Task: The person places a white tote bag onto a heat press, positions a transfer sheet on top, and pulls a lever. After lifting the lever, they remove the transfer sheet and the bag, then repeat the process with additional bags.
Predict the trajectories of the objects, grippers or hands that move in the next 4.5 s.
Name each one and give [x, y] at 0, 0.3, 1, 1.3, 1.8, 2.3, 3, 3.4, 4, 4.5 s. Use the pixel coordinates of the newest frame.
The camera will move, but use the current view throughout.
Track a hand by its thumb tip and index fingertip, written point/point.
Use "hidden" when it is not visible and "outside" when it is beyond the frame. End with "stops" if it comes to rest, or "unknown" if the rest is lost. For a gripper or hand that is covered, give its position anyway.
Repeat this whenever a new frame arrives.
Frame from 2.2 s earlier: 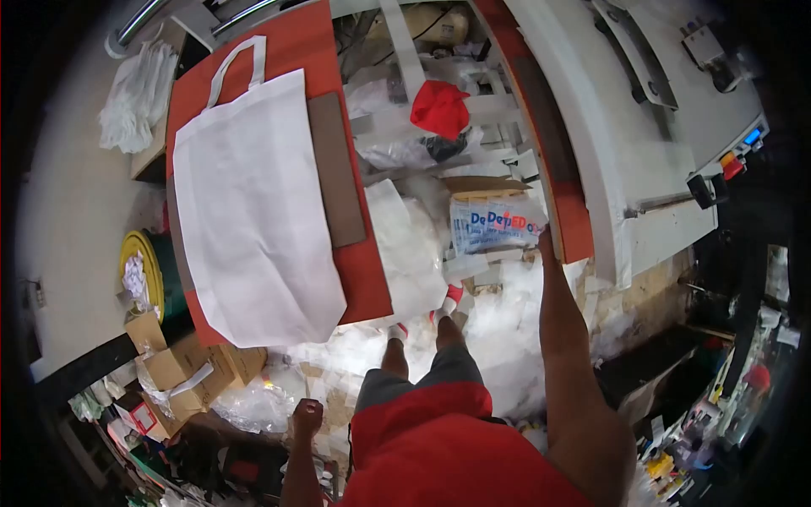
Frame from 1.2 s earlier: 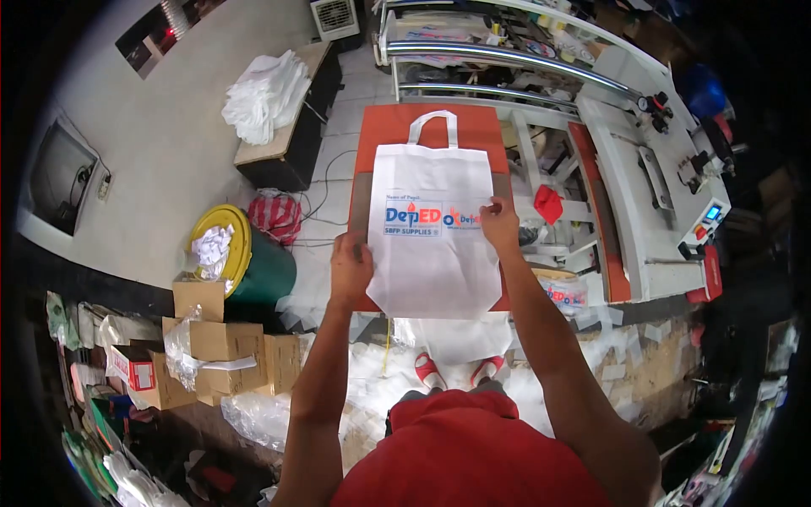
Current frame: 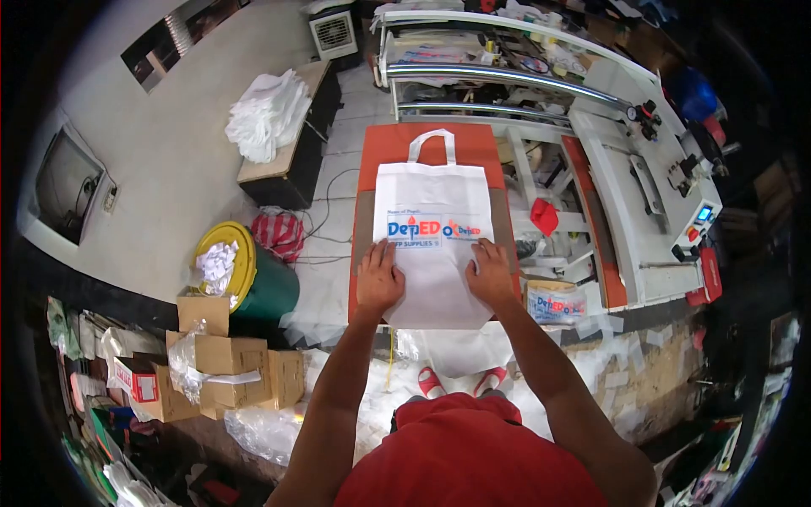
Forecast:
sliding heat press head: [651, 200] [651, 200] [651, 200] [651, 200] [651, 200] [651, 200] [654, 200] [654, 200] [547, 188] [461, 194]
left hand: [394, 266]/[391, 242] [395, 266]/[392, 241] [373, 290]/[366, 282] [373, 287]/[365, 278] [396, 269]/[392, 245] [384, 273]/[377, 249] [343, 420]/[339, 418] [347, 413]/[345, 417] [375, 411]/[374, 414] [387, 432]/[385, 433]
right hand: [473, 261]/[477, 243] [474, 261]/[477, 244] [502, 285]/[510, 281] [499, 286]/[506, 281] [479, 264]/[480, 242] [499, 264]/[505, 244] [677, 254]/[686, 245] [664, 252]/[670, 251] [548, 267]/[560, 262] [483, 276]/[478, 257]

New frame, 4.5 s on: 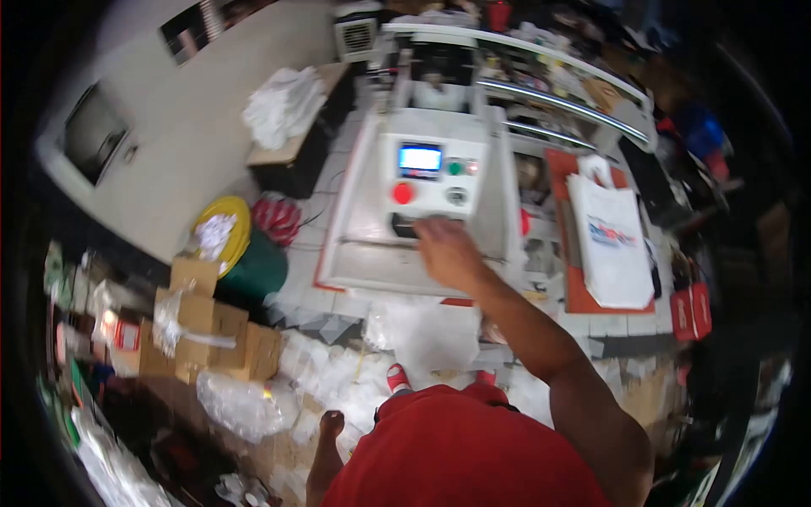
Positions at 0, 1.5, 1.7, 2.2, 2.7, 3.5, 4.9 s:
sliding heat press head: [428, 184] [382, 170] stops
bunch of printed white tote bags: [612, 241] [612, 241] [612, 241] [612, 241] [612, 241] [612, 241] outside
printed transfer sheet: [612, 233] [636, 232] [634, 234] [675, 277] hidden hidden hidden
left hand: [340, 409]/[339, 411] [458, 434]/[453, 435] [449, 434]/[443, 434] [409, 267]/[395, 260] [446, 232]/[419, 222] [554, 328]/[541, 320] unknown
right hand: [421, 242]/[419, 225] [601, 235]/[601, 233] [632, 226]/[633, 224] [667, 319]/[667, 325] [665, 271]/[666, 271] [646, 260]/[647, 252] [510, 462]/[505, 455]

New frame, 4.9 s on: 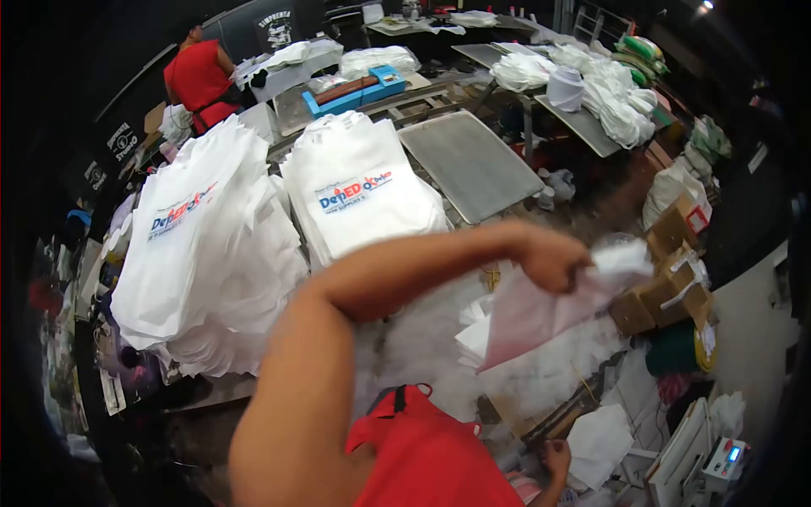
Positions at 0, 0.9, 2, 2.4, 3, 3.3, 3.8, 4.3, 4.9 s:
bunch of printed white tote bags: [551, 304] [349, 185] [349, 185] [349, 185] [349, 185] hidden hidden hidden hidden
white tote bag: hidden hidden [599, 451] [599, 451] [605, 459] [591, 485] hidden outside outside
left hand: [568, 288]/[580, 280] [382, 244]/[351, 222] [428, 263]/[436, 248] [448, 413]/[454, 406] [504, 420]/[496, 412] [631, 450]/[640, 434] unknown
right hand: [549, 439]/[552, 440] [518, 423]/[521, 424] [493, 497]/[488, 500] [566, 474]/[561, 479] [598, 472]/[598, 472] outside unknown

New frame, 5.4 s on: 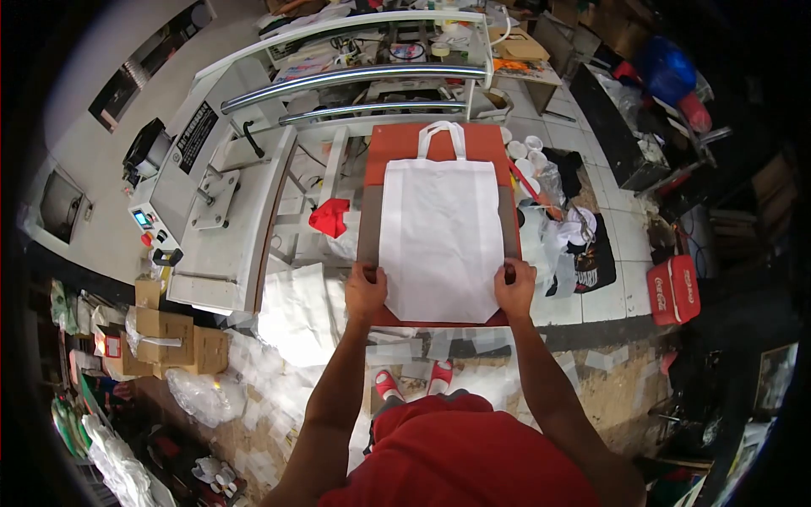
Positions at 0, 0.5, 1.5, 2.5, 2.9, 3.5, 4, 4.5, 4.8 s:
printed transfer sheet: hidden hidden hidden hidden [375, 349] [446, 226] [440, 224] stops
left hand: [376, 267]/[366, 262] [375, 269]/[372, 267] [335, 470]/[333, 471] [324, 389]/[325, 386] [315, 378]/[313, 372] [378, 247]/[375, 231] [402, 254]/[398, 233] stops
right hand: [506, 266]/[510, 258] [500, 270]/[502, 263] [419, 311]/[425, 307] [423, 313]/[427, 308] [394, 346]/[389, 340] [490, 217]/[497, 212] [474, 252]/[477, 238] stops

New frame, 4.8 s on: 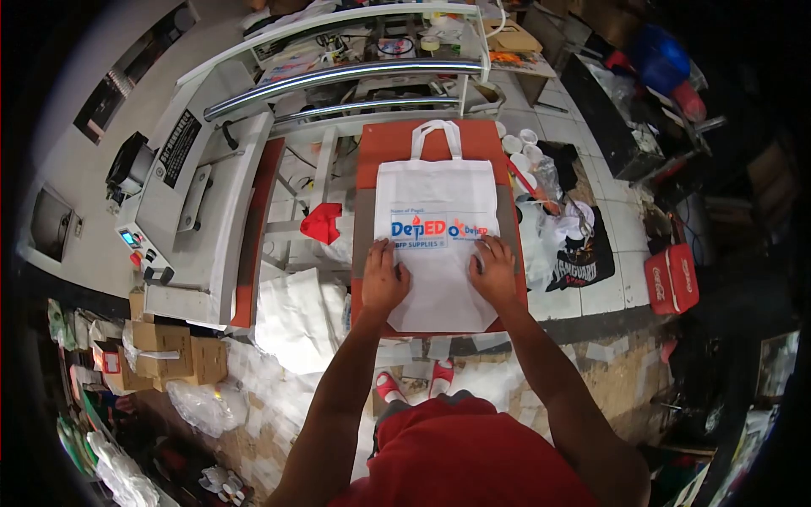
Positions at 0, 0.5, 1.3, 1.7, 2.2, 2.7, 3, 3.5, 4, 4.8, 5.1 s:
printed transfer sheet: hidden hidden hidden [200, 255] [200, 255] [200, 255] [200, 255] [211, 248] [193, 340] hidden hidden
sliding heat press head: [185, 209] [182, 212] [177, 217] [246, 213] [392, 200] [463, 196] [467, 184] [484, 196] stops
left hand: [400, 262]/[392, 241] [334, 335]/[323, 320] [354, 489]/[359, 488] [304, 449]/[306, 450] [298, 410]/[299, 407] [276, 386]/[277, 382] [210, 288]/[210, 286] [224, 226]/[222, 228] [195, 366]/[199, 374] [241, 429]/[241, 434] [243, 418]/[243, 423]
right hand: [475, 257]/[479, 241] [445, 239]/[442, 229] [164, 297]/[154, 275] [207, 293]/[215, 278] [334, 294]/[357, 286] [396, 282]/[416, 280] [396, 273]/[410, 276] [398, 272]/[412, 274] [285, 315]/[290, 312] [324, 329]/[331, 327] [335, 337]/[342, 337]

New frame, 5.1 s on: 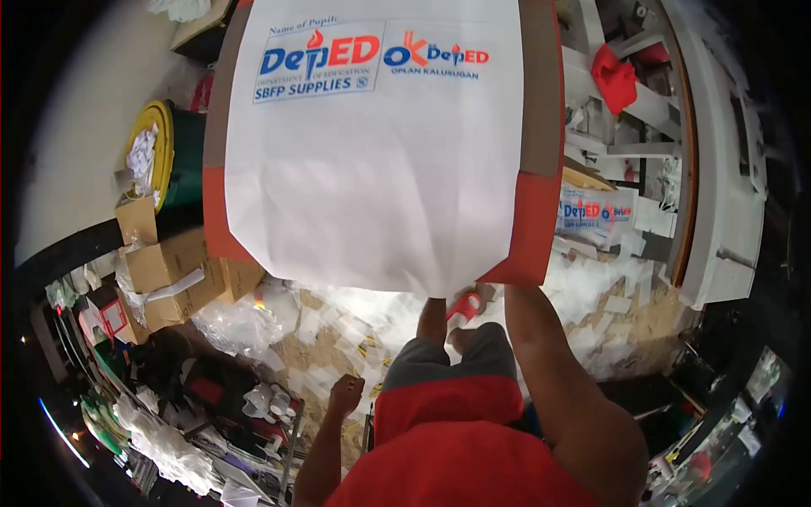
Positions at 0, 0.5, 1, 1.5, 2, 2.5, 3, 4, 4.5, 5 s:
white tote bag: hidden [483, 311] outside [362, 43] [363, 78] [365, 80] [375, 68] stops
printed transfer sheet: hidden hidden hidden hidden hidden hidden [603, 217] [598, 220] [607, 217] [318, 147]
left hand: [360, 377]/[357, 381] [411, 377]/[394, 346] unknown
right hand: [505, 232]/[510, 231] [532, 348]/[547, 317] unknown

